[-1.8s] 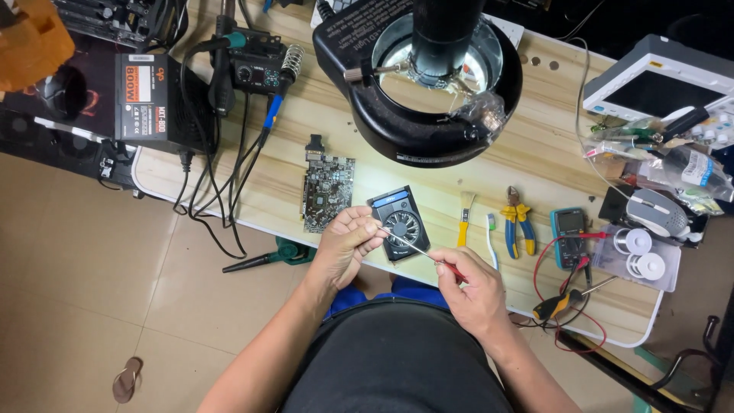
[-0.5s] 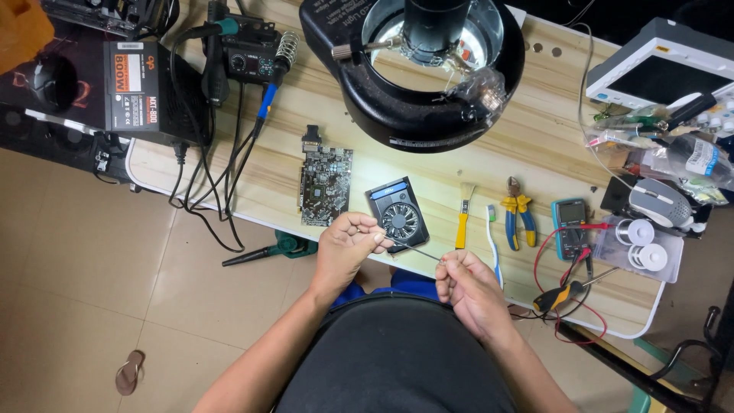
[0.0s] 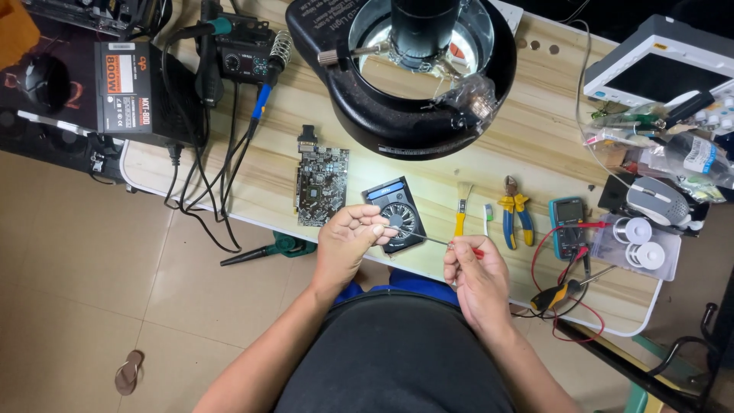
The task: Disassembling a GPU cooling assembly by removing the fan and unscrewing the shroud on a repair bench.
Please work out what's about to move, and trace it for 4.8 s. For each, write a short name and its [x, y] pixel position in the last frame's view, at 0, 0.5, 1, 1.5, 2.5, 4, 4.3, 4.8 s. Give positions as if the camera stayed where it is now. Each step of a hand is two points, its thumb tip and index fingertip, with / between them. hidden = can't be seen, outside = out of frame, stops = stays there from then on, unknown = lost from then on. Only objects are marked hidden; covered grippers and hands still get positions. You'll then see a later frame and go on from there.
red-handled screwdriver: [436, 241] [437, 239] [436, 233] [433, 230] [433, 229] [437, 226] [438, 226] [449, 237]
left hand: [382, 227]/[377, 210] [381, 219]/[373, 205] [380, 213]/[371, 199] [380, 214]/[373, 200] [378, 218]/[375, 203] [388, 219]/[385, 207] [386, 218]/[385, 207] [389, 237]/[385, 232]
right hand: [461, 243]/[456, 242] [457, 247]/[459, 239] [462, 236]/[452, 235] [459, 238]/[455, 231] [458, 233]/[461, 226] [463, 229]/[462, 221] [464, 229]/[464, 222] [475, 238]/[481, 229]

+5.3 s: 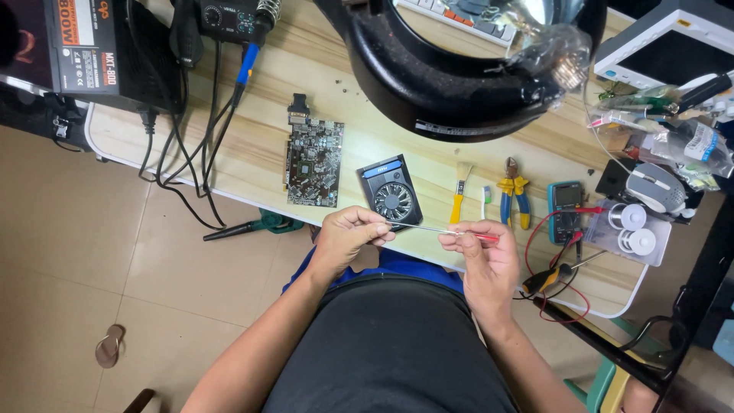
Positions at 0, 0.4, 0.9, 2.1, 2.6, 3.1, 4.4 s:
red-handled screwdriver: [443, 232] [443, 233] [443, 234] [444, 226] [444, 227] [448, 217] [416, 197]
left hand: [387, 227]/[385, 219] [385, 229]/[383, 220] [386, 232]/[384, 223] [387, 221]/[389, 213] [387, 224]/[387, 210] [398, 233]/[378, 189] [396, 238]/[371, 169]
right hand: [469, 236]/[474, 226] [472, 237]/[475, 228] [469, 237]/[474, 228] [473, 228]/[477, 217] [473, 229]/[476, 219] [455, 222]/[465, 210] [418, 203]/[422, 193]

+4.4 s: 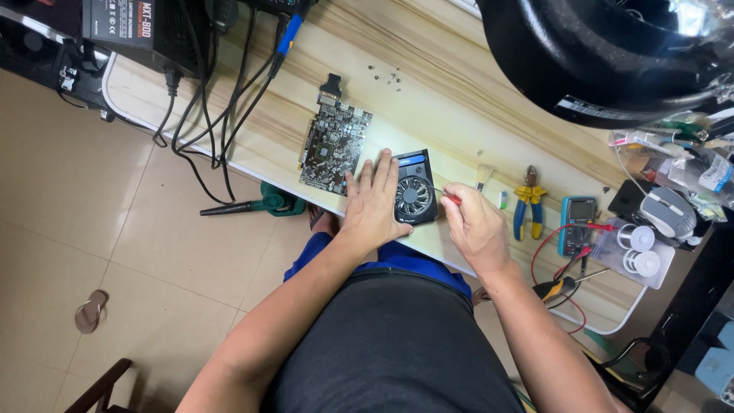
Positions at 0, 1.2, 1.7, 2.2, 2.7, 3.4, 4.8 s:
red-handled screwdriver: [442, 193] [441, 192] [442, 192] [449, 194] [464, 202] [461, 189] [472, 186]
left hand: [411, 232]/[395, 160] [410, 232]/[395, 160] [410, 231]/[401, 161] [413, 231]/[405, 168] [413, 171]/[415, 179] [406, 162]/[410, 169] [405, 166]/[414, 164]
right hand: [443, 199]/[447, 189] [441, 197]/[445, 187] [442, 198]/[447, 187] [450, 200]/[455, 188] [478, 211]/[486, 199] [476, 195]/[487, 185] [501, 190]/[512, 178]

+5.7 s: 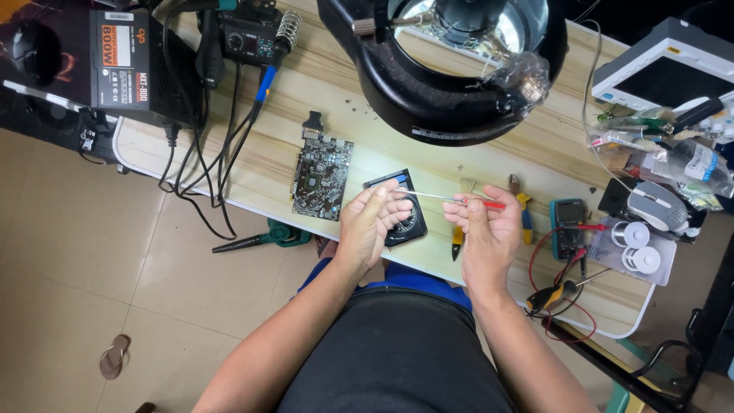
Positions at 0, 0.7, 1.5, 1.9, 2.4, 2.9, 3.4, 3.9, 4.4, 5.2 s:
red-handled screwdriver: [448, 198] [447, 197] [450, 207] [440, 209] [433, 206] [426, 203] stops
left hand: [384, 187]/[395, 180] [392, 193]/[392, 185] [400, 247]/[400, 206] stops
right hand: [478, 201]/[488, 186] [471, 199]/[488, 176] [464, 211]/[483, 186] [448, 212]/[459, 191] [434, 211]/[443, 189] [428, 207]/[435, 186] stops

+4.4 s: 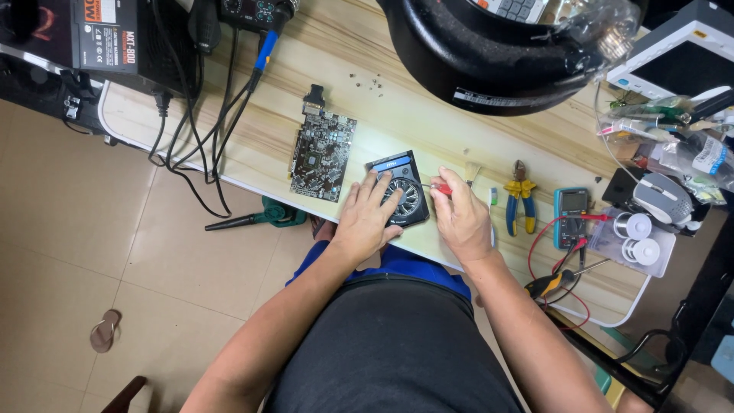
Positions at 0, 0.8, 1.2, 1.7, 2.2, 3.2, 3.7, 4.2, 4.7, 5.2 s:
red-handled screwdriver: [431, 186] [431, 186] [440, 191] [451, 188] [456, 187] [451, 177] stops
left hand: [400, 232]/[399, 190] [404, 232]/[399, 188] [387, 188]/[400, 168] [392, 180]/[400, 172] [394, 172]/[400, 168] [382, 171]/[393, 166] [388, 171]/[396, 167] [393, 173]/[400, 170] [394, 174]/[399, 168] [398, 179]/[398, 169]
right hand: [434, 189]/[441, 168] [433, 191]/[439, 169] [451, 196]/[465, 172] [467, 191]/[484, 168] [471, 191]/[489, 172] [463, 178]/[494, 156] [462, 179]/[493, 156] [468, 178]/[494, 157] stops

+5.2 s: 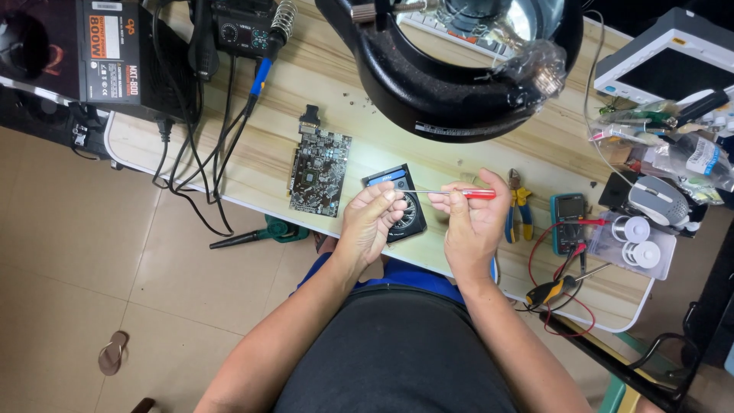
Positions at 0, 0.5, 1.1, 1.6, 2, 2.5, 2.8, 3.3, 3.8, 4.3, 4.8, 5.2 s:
red-handled screwdriver: [445, 192] [447, 192] [423, 204] [427, 201] [433, 200] [433, 199] [430, 199] [432, 198] [429, 196] [427, 196] stops
left hand: [392, 192]/[392, 182] [394, 219]/[396, 208] [400, 236]/[412, 217] [403, 252]/[391, 182] [400, 250]/[386, 178] [397, 247]/[387, 178] [397, 247]/[386, 177] [401, 247]/[384, 178] [404, 263]/[400, 208] [399, 257]/[400, 208] [391, 243]/[400, 209] [389, 237]/[400, 208]
right hand: [459, 193]/[484, 171] [457, 193]/[484, 173] [422, 206]/[434, 189] [432, 206]/[446, 189] [438, 204]/[453, 186] [440, 204]/[455, 186] [436, 203]/[451, 185] [439, 203]/[454, 185] [437, 201]/[451, 183] [433, 198]/[446, 179] [428, 196]/[441, 178] [428, 194]/[439, 176]

